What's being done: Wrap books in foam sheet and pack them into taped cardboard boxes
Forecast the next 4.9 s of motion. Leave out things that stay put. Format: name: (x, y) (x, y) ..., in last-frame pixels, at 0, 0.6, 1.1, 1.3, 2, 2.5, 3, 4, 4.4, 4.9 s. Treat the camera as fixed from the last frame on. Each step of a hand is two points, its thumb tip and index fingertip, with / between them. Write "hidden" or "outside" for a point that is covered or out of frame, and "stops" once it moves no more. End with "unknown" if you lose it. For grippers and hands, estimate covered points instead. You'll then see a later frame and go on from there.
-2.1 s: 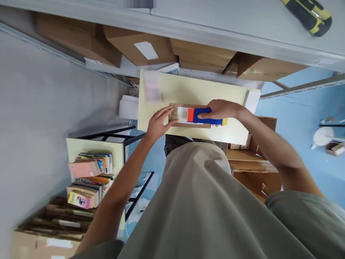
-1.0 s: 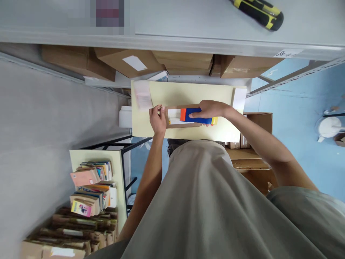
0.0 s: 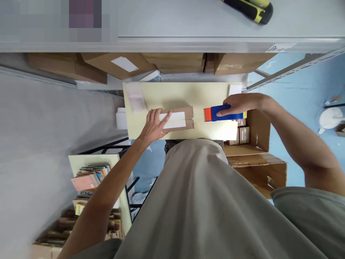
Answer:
orange and blue tape dispenser: (224, 113) (211, 116) (210, 109) (201, 69) outside stops
left hand: (172, 131)/(170, 113) (172, 131)/(173, 112) (178, 133)/(174, 108) (193, 117)/(188, 82) (156, 101)/(145, 89) (167, 117)/(159, 117) (152, 120)/(154, 117) unknown
right hand: (215, 117)/(228, 115) (206, 119)/(213, 115) (209, 113)/(217, 110) (202, 79)/(211, 73) (178, 60)/(188, 28) (183, 117)/(192, 115) unknown

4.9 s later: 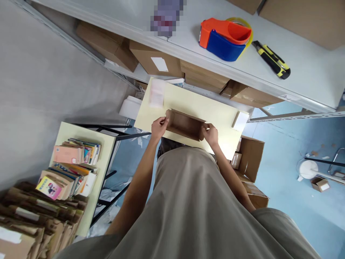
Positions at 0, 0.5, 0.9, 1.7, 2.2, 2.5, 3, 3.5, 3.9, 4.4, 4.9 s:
small cardboard box with white label: (185, 125) (184, 113) (185, 113) (184, 112) (193, 111) (188, 114) (186, 114) (186, 114) (186, 114) (186, 114) (185, 117)
pink book wrapped in white foam: (157, 94) (157, 94) (155, 92) (148, 87) (164, 100) (183, 98) (187, 108) (184, 115) (183, 119) (185, 116) (185, 116)
left hand: (168, 119)/(168, 120) (165, 110)/(165, 113) (157, 100)/(154, 95) (151, 96)/(150, 95) (154, 106)/(157, 105) (172, 109)/(172, 106) (179, 108)/(185, 105) (176, 112)/(184, 111) (177, 115)/(184, 114) (165, 109)/(165, 107) (171, 113)/(170, 112)
right hand: (201, 125)/(204, 127) (203, 113)/(206, 120) (202, 113)/(206, 114) (185, 112)/(187, 115) (174, 104)/(176, 102) (190, 106)/(192, 104) (193, 110)/(190, 108) (192, 118)/(191, 114) (193, 117)/(192, 117) (206, 120)/(205, 121) (199, 123)/(199, 123)

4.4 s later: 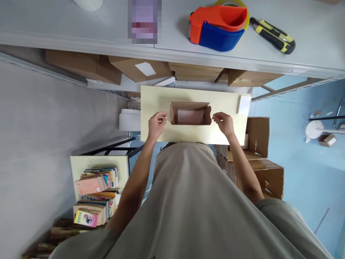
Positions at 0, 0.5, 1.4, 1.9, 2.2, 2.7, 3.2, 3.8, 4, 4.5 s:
small cardboard box with white label: (190, 114) (189, 117) (190, 118) (191, 117) (188, 119) (186, 121) (184, 119) stops
orange and blue tape dispenser: (218, 27) (218, 27) (218, 27) (218, 27) (218, 27) (218, 27) (217, 27) (187, 110) (182, 113) (167, 129)
left hand: (168, 116)/(168, 114) (174, 117)/(173, 117) (176, 122)/(177, 116) (176, 116)/(173, 115) (174, 118)/(172, 116) (172, 118)/(173, 109) (201, 55)/(205, 38) (180, 120)/(181, 118) (178, 127)/(179, 124) (156, 120)/(162, 118)
right hand: (212, 115)/(211, 116) (204, 119)/(205, 119) (206, 120)/(204, 115) (204, 115)/(208, 114) (202, 118)/(204, 119) (203, 119)/(203, 115) (208, 42)/(216, 21) (180, 118)/(185, 112) (175, 121)/(181, 116) (165, 139)/(176, 131)

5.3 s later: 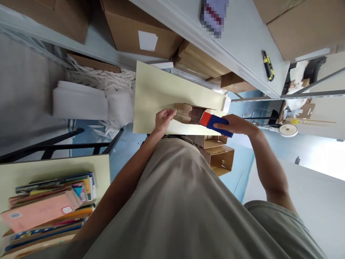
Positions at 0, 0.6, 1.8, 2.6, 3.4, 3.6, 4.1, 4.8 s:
small cardboard box with white label: (192, 114) (192, 114) (197, 115) (198, 115) (208, 119) (213, 121) stops
orange and blue tape dispenser: (216, 123) (206, 117) (203, 117) (210, 116) (225, 119) (230, 122) stops
left hand: (177, 109)/(174, 112) (178, 107)/(175, 111) (194, 124)/(188, 105) (193, 119)/(188, 112) (198, 122)/(196, 116) (203, 124)/(202, 117) (203, 124)/(202, 118) (210, 126)/(212, 111)
right hand: (209, 127)/(219, 131) (201, 119)/(212, 125) (195, 120)/(207, 120) (201, 120)/(210, 116) (224, 123)/(226, 123) (230, 124)/(231, 126) (229, 124)/(230, 125) (228, 125)/(228, 126)

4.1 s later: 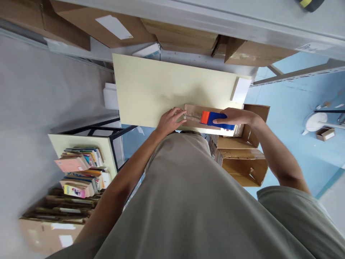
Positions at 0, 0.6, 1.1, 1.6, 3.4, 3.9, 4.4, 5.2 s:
small cardboard box with white label: (202, 117) (202, 117) (166, 112) (165, 111) (165, 110) (160, 103) (155, 96) (155, 96)
orange and blue tape dispenser: (217, 120) (220, 122) (179, 115) (174, 113) hidden (190, 114) (186, 123) (181, 134)
left hand: (184, 120)/(186, 112) (199, 124)/(200, 102) (164, 119)/(158, 98) (161, 119)/(154, 98) (161, 111)/(156, 104) (150, 115)/(142, 108) (150, 121)/(141, 110) (162, 139)/(164, 136)
right hand: (210, 125)/(222, 126) (212, 125)/(222, 126) (170, 118)/(177, 116) (163, 118)/(176, 118) unknown

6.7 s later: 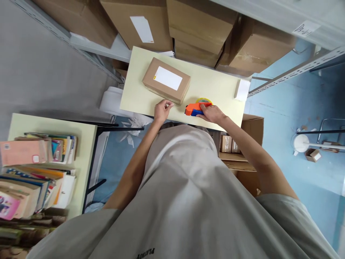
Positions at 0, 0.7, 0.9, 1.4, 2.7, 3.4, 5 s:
small cardboard box with white label: (167, 81) (167, 81) (167, 81) (167, 81) (174, 80) hidden (171, 85)
orange and blue tape dispenser: (198, 109) (208, 108) (209, 106) (207, 105) (211, 112) (196, 98) (191, 106)
right hand: (196, 115)/(201, 106) (206, 114)/(212, 106) (206, 111)/(211, 104) (203, 111)/(209, 106) (209, 118)/(211, 114) (198, 103)/(193, 100) (194, 111)/(189, 109)

